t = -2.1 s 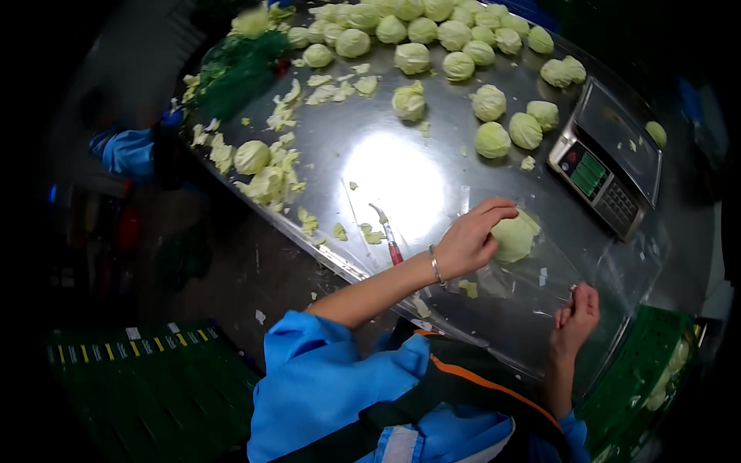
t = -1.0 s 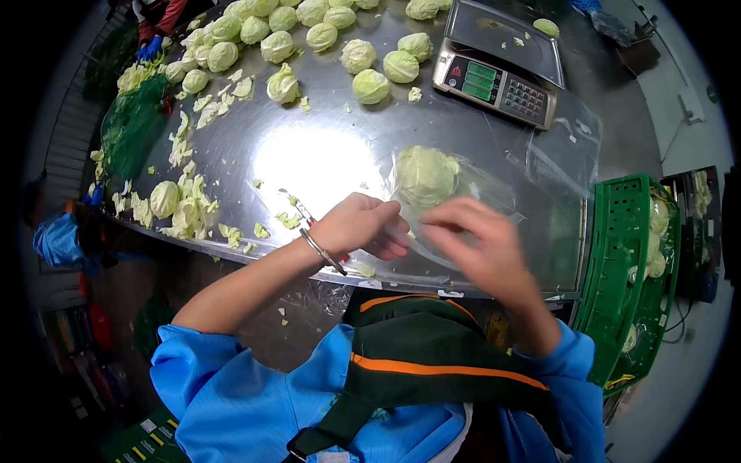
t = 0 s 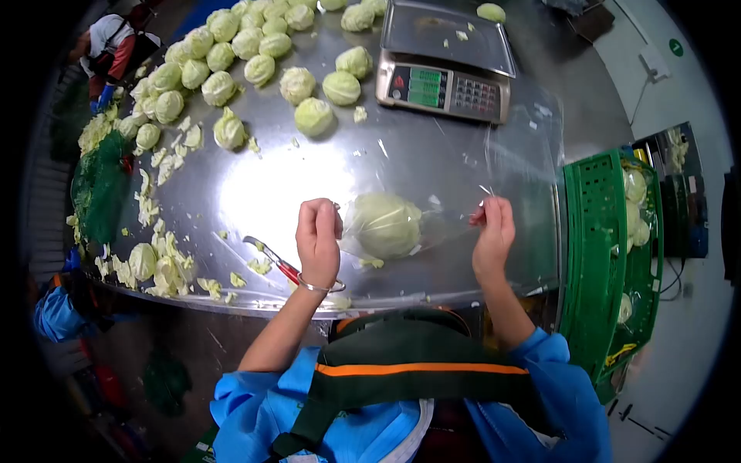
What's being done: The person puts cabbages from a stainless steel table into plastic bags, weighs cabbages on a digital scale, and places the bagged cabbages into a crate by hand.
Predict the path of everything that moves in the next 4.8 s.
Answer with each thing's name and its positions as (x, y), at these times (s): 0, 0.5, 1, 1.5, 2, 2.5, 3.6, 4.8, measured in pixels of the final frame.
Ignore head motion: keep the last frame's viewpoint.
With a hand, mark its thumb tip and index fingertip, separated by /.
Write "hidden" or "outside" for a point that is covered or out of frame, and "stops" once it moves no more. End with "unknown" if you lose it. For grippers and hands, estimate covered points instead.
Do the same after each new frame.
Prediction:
clear plastic bag of cabbage: (387, 226) (395, 277) (542, 251) (627, 290) hidden hidden hidden hidden
clear plastic bag: hidden hidden hidden hidden (432, 212) (324, 203) (238, 145) (327, 195)
small pale green cabbage: (219, 88) (219, 88) (219, 88) (219, 88) (219, 88) (219, 88) (215, 84) (466, 33)
large pale green cabbage: (169, 106) (169, 106) (169, 106) (169, 106) (169, 106) (169, 106) (165, 104) (435, 110)
left hand: (324, 205)/(333, 215) (362, 270)/(367, 250) (502, 253)/(506, 232) (450, 249)/(445, 229) (412, 199)/(407, 194) (327, 251)/(327, 245) (171, 101)/(152, 108) (342, 224)/(341, 198)
right hand: (490, 202)/(480, 210) (429, 268)/(427, 253) (567, 252)/(546, 232) (629, 307)/(624, 301) (644, 302)/(647, 301) (428, 113)/(423, 103) (200, 83)/(214, 71) (450, 92)/(446, 86)

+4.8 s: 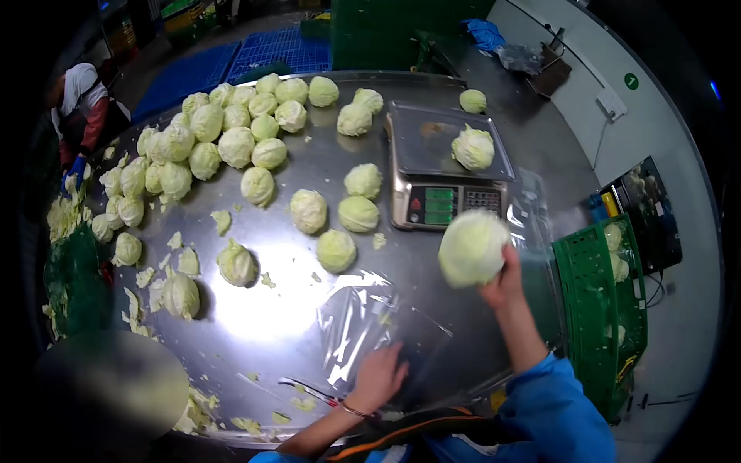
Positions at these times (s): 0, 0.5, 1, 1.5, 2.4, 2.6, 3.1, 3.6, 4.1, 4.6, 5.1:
clear plastic bag: (365, 330) (356, 322) (384, 331) (419, 350) (390, 347) (362, 349) (352, 345) (393, 363) (431, 361) (469, 358) (461, 362)
small pale green cabbage: (472, 148) (472, 148) (518, 169) (455, 362) (360, 342) (360, 342) (360, 342) (360, 342) hidden hidden hidden
large pale green cabbage: (474, 248) (426, 125) (433, 146) stops
round green cabbage: (182, 296) (182, 296) (182, 296) (182, 296) (182, 296) (182, 296) (182, 296) (184, 312) (451, 392) (455, 365) (462, 375)
left hand: (405, 365)/(399, 344) (423, 373)/(420, 365) (440, 366)/(434, 363) (450, 392)/(451, 358) (425, 384)/(431, 343) (406, 388)/(400, 346) (195, 327)/(155, 311) (177, 333)/(169, 303) (374, 397)/(427, 361) (460, 347)/(468, 351) (429, 364)/(412, 335)
right hand: (502, 244)/(485, 226) (419, 142)/(422, 102) (538, 169)/(522, 151) (478, 369)/(461, 346) (455, 319)/(446, 316) (438, 327)/(434, 322) (410, 313)/(411, 314) (463, 333)/(465, 337) (475, 368)/(470, 356) (515, 328)/(505, 330) (509, 320)/(504, 321)

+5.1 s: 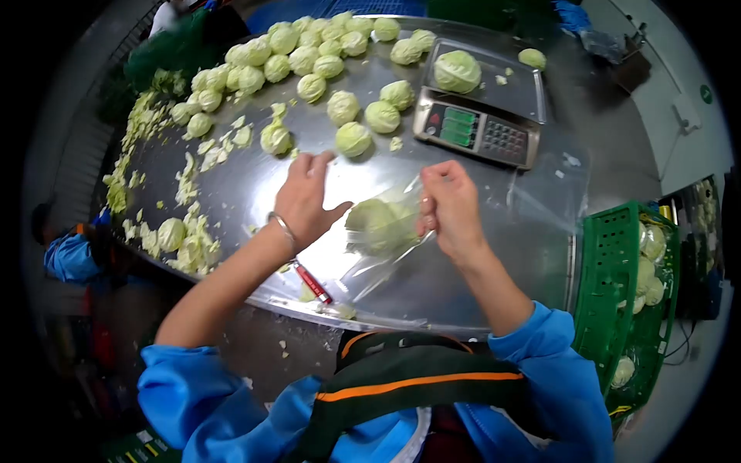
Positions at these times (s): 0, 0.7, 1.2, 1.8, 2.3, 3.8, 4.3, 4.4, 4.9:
clear plastic bag: (391, 231) (422, 179) (416, 135) (444, 142) (454, 159) (413, 229) (435, 224) (455, 231) (483, 244)
small pale green cabbage: hidden (414, 166) (427, 136) (450, 138) (456, 146) (422, 198) (421, 205) (440, 211) (497, 238)
round green cabbage: (373, 227) (407, 191) (396, 162) (406, 164) (420, 177) (403, 243) (444, 228) (463, 244) (476, 248)
left hand: (347, 201)/(331, 152) (426, 116)/(425, 126) (401, 32)/(412, 44) (400, 34)/(412, 49) (396, 86)/(405, 92) (369, 257)/(363, 221) (390, 181)/(394, 178) (411, 170)/(417, 163) (455, 216)/(459, 213)
right hand: (425, 172)/(427, 179) (499, 221)/(500, 216) (454, 185)/(458, 168) (504, 193)/(500, 191) (501, 205)/(500, 206) (416, 273)/(433, 246) (492, 221)/(493, 200) (531, 225)/(533, 196) (554, 259)/(558, 244)

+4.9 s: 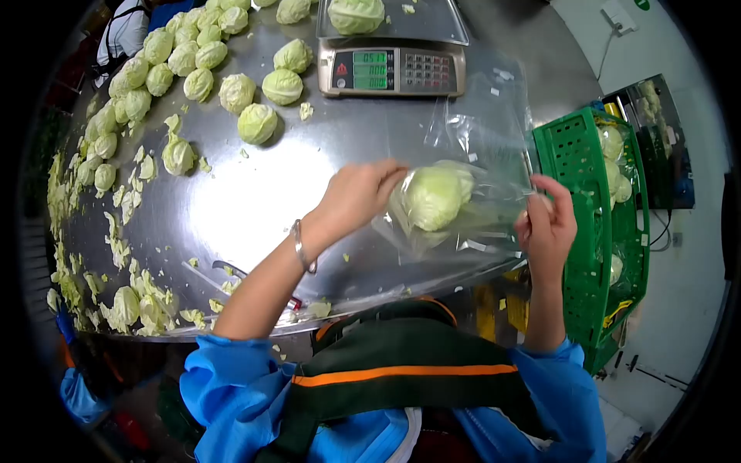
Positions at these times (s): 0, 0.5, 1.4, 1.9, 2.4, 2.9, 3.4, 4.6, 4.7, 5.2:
clear plastic bag: (446, 203) (418, 218) (470, 207) (401, 232) (395, 250) (384, 252) (380, 259) (344, 261) (340, 255) (331, 262)
small pale green cabbage: (454, 183) (445, 196) (475, 199) (444, 208) (444, 208) (444, 208) (444, 208) (392, 228) (389, 226) (379, 242)
round green cabbage: (432, 198) (402, 217) (427, 200) (400, 217) (400, 217) (400, 217) (400, 217) (329, 237) (328, 233) (325, 256)
left hand: (402, 179)/(404, 172) (358, 209)/(337, 181) (403, 165)/(413, 169) (323, 238)/(317, 230) (334, 252)/(335, 265) (326, 255)/(326, 267) (312, 252)/(313, 263) (224, 236)/(242, 234) (220, 237)/(238, 233) (274, 257)/(279, 267)
right hand: (533, 199)/(532, 180) (439, 224)/(438, 210) (538, 195)/(541, 180) (434, 272)/(433, 247) (327, 271)/(335, 266) (342, 329)/(343, 306) (508, 400)/(499, 397) (494, 224)/(477, 210) (477, 215)/(462, 202) (407, 233)/(401, 247)

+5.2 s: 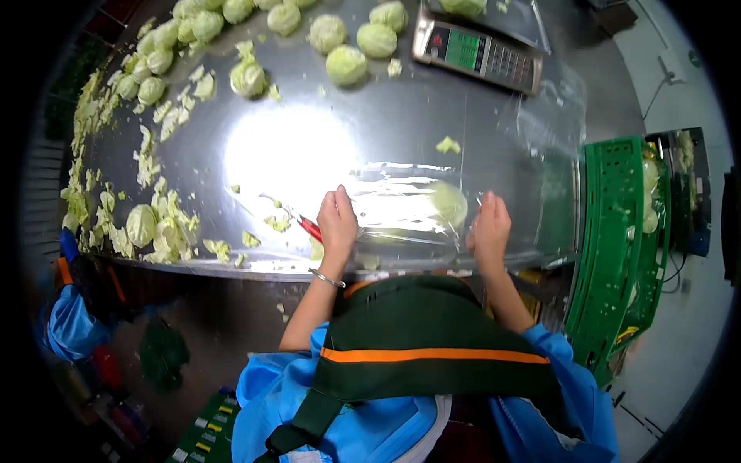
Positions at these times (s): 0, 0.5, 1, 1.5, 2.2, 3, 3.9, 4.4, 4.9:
clear plastic bag: (411, 206) (429, 221) (423, 214) (594, 161) (639, 211) (639, 201) (639, 201) hidden hidden
small pale green cabbage: (446, 205) (441, 219) (445, 211) (545, 218) (620, 226) (621, 186) hidden hidden hidden
round green cabbage: (391, 206) (405, 236) (397, 233) (574, 156) (638, 206) (645, 207) (645, 207) hidden hidden
clear plastic bag: hidden hidden hidden hidden hidden hidden hidden (505, 152) (397, 173)
left hand: (346, 191)/(344, 205) (415, 233)/(414, 204) (403, 179)/(399, 189) (671, 293)/(687, 192) (583, 177)/(591, 170) (559, 199)/(562, 194) (505, 205)/(507, 196) (468, 136)/(463, 137) (387, 221)/(389, 208)
right hand: (489, 194)/(480, 207) (472, 213)/(473, 224) (461, 158)/(443, 169) (624, 210)/(598, 176) (639, 236)/(627, 218) (650, 213)/(656, 213) (637, 200)/(640, 196) (637, 163)/(634, 156) (336, 69)/(332, 36)

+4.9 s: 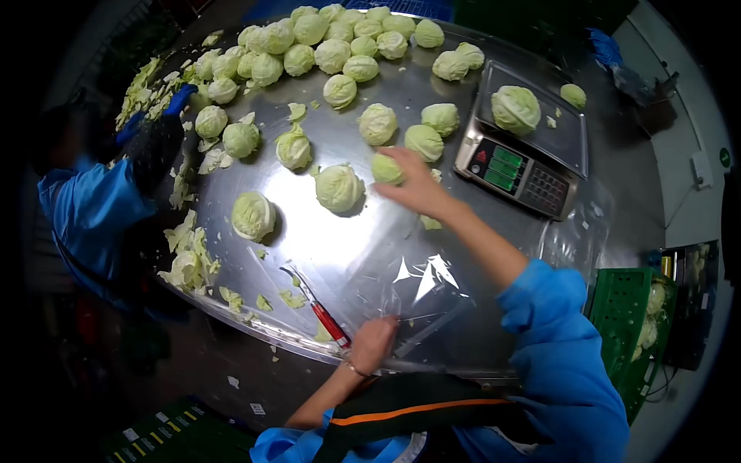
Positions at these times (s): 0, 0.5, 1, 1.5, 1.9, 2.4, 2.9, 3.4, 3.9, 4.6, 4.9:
clear plastic bag: (411, 292) (400, 291) (408, 285) (327, 271) (323, 266) (385, 254) (345, 223) (351, 220) (422, 267) (541, 270) (548, 292)
round green cabbage: (339, 189) (358, 187) (413, 302) (353, 276) (388, 247) (388, 247) (388, 247) (381, 234) (451, 248) (531, 264) (535, 251)
whitish green cabbage: (266, 69) (266, 69) (266, 69) (266, 69) (266, 69) (266, 69) (251, 97) (230, 136) (397, 282) (528, 274) (540, 294)
left hand: (390, 332)/(396, 322) (393, 332)/(398, 321) (399, 344)/(410, 309) (356, 303)/(342, 257) (347, 310)/(337, 250) (270, 233)/(281, 211) (256, 113)/(264, 80) (177, 148)/(242, 111) (402, 249)/(410, 259) (493, 248)/(480, 247) (501, 279)/(495, 277)
right hand: (376, 191)/(379, 150) (352, 206)/(366, 155) (431, 338)/(435, 316) (386, 249)/(391, 228) (384, 247)/(388, 234) (470, 264)/(477, 249) (423, 224)/(424, 212) (400, 210)/(405, 206) (462, 227)/(442, 225) (612, 249)/(595, 243) (586, 317)/(587, 306)

